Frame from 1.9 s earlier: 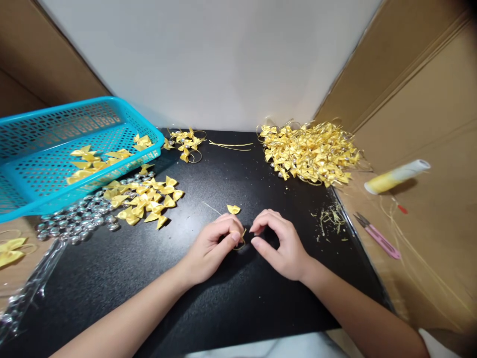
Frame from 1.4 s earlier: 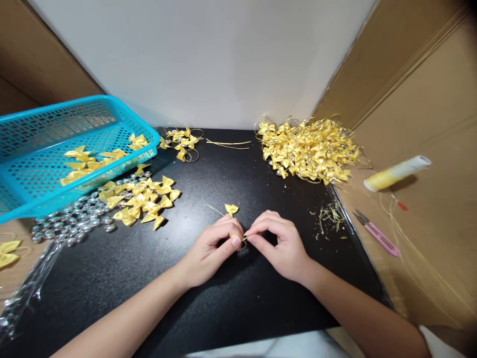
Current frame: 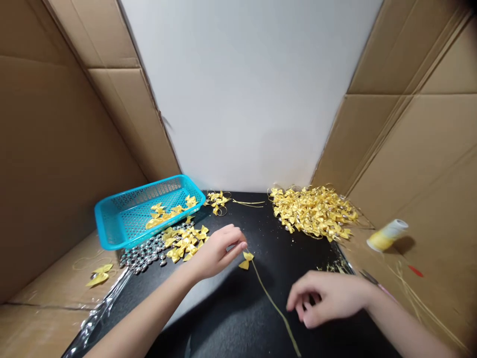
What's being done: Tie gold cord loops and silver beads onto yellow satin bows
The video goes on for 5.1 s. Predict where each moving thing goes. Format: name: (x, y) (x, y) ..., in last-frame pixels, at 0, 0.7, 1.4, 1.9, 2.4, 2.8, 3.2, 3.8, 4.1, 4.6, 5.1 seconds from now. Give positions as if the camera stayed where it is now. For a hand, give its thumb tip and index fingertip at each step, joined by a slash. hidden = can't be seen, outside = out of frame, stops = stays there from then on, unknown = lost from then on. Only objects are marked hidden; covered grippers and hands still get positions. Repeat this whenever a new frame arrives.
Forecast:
yellow satin bow: (246, 261) (246, 261) (245, 261) (253, 255) (254, 207) (255, 207) (253, 214) (253, 205) (254, 207) (254, 208) (247, 206)
gold cord with needle: (271, 300) (259, 246) (277, 236) (282, 237) (275, 236) (262, 228) (261, 228) (265, 231) (265, 231) (265, 230) (261, 230)
left hand: (245, 243)/(241, 254) (264, 218)/(258, 225) (244, 259)/(248, 246) (255, 250)/(253, 248) (255, 206)/(251, 206) (255, 207)/(251, 210) (255, 211)/(252, 205) (255, 212)/(255, 204) (255, 215)/(255, 203) (255, 216)/(256, 204) (253, 209)/(249, 202)
right hand: (295, 312)/(285, 309) (257, 196)/(255, 198) (303, 179)/(303, 182) (300, 187)/(303, 199) (266, 205)/(273, 222) (262, 207)/(260, 217) (259, 207)/(259, 217) (263, 209)/(264, 221) (260, 213)/(264, 225) (259, 213)/(263, 226) (259, 215)/(259, 224)

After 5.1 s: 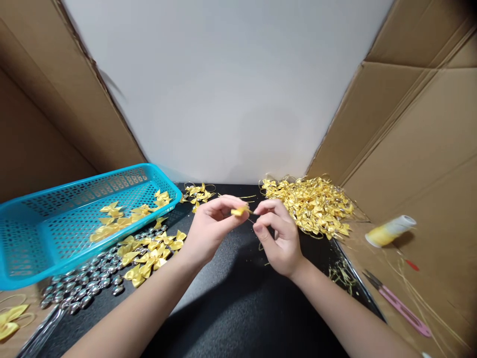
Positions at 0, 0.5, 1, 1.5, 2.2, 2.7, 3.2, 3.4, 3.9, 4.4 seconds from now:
yellow satin bow: (240, 211) (249, 206) (257, 212) (260, 214) (260, 214) (259, 216) (262, 221) (261, 219) (252, 211) (254, 226)
left hand: (249, 215)/(243, 205) (242, 208)/(244, 208) (252, 225)/(250, 203) (251, 228)/(253, 206) (250, 228)/(251, 206) (253, 231)/(255, 209) (255, 235)/(259, 215) (255, 229)/(258, 213) (251, 218)/(252, 206) (251, 233)/(256, 221)
right hand: (257, 223)/(257, 236) (267, 213)/(264, 227) (258, 219)/(257, 231) (258, 222)/(257, 233) (258, 222)/(254, 232) (257, 223)/(253, 232) (257, 225)/(253, 235) (257, 225)/(254, 236) (258, 210)/(258, 208) (273, 197)/(271, 202)

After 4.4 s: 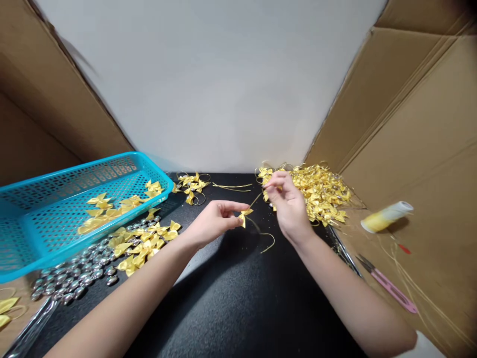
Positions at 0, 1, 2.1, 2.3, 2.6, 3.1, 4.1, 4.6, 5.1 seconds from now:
yellow satin bow: (244, 216) (239, 222) (234, 225) stops
gold cord with needle: (257, 229) (272, 213) (261, 224) (257, 231) (248, 237) (236, 245) (254, 242) (248, 244) (214, 194)
silver bead: hidden hidden hidden hidden hidden (223, 226) (241, 212) (241, 205) (239, 212)
left hand: (245, 223)/(251, 210) (239, 227)/(244, 216) (192, 251)/(196, 249) (118, 281)/(120, 278) (115, 283)/(113, 287) (225, 230)/(226, 218) (242, 216)/(246, 218) (239, 210)/(240, 209) (181, 170)/(176, 167)
right hand: (266, 185)/(265, 190) (333, 159)/(346, 153) (292, 170)/(295, 168) (291, 170)/(294, 170) (254, 198)/(253, 200) (234, 237)/(235, 242) (242, 215)/(234, 212) (231, 219)/(232, 202) (236, 221)/(231, 212)

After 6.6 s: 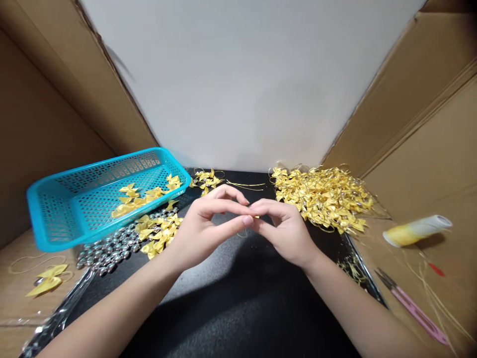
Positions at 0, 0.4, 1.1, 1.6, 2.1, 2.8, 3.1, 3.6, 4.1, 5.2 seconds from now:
yellow satin bow: (256, 217) (249, 217) (250, 216) (250, 217) (255, 240) (262, 255) stops
gold cord with needle: (244, 234) (249, 238) (276, 219) (276, 234) (287, 278) (266, 252) (264, 258) hidden hidden hidden
left hand: (251, 217)/(256, 217) (248, 216)/(255, 202) (242, 218)/(247, 222) (245, 216)/(244, 224) (250, 239)/(252, 245) (261, 256)/(256, 262) (260, 253)/(255, 260) (261, 259)/(253, 260) stops
right hand: (246, 221)/(242, 220) (258, 215)/(254, 220) (319, 188)/(318, 212) (326, 215)/(342, 248) (334, 259)/(353, 297) (270, 254)/(272, 270) (267, 260)/(271, 277) stops

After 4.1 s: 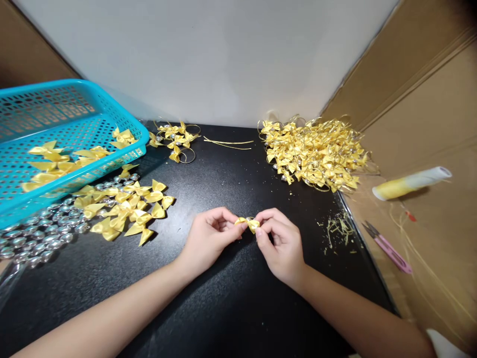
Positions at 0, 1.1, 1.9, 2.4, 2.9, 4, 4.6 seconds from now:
right hand: (259, 228)/(261, 245) (258, 229)/(261, 246) (257, 230)/(255, 246) (256, 230)/(252, 242) (255, 229)/(251, 234) (261, 234)/(261, 244) (261, 235)/(262, 246)

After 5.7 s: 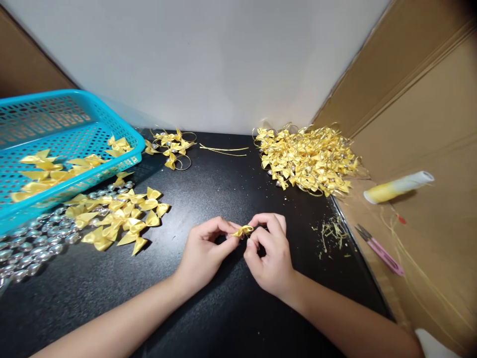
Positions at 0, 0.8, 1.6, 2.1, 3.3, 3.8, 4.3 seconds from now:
yellow satin bow: (243, 232) (244, 232) (239, 221) (238, 225) (222, 227) (231, 235) (250, 268)
gold cord with needle: (248, 237) (264, 240) (266, 221) hidden (267, 190) (271, 193) (255, 197)
silver bead: hidden hidden (241, 234) hidden (220, 229) (228, 236) hidden
left hand: (240, 236)/(237, 241) (240, 237)/(243, 244) (235, 223)/(233, 228) (238, 229)/(235, 227) (225, 221)/(232, 220) (235, 239)/(237, 232) (246, 273)/(256, 268)
right hand: (254, 241)/(253, 254) (249, 231)/(243, 236) (296, 208)/(295, 197) unknown

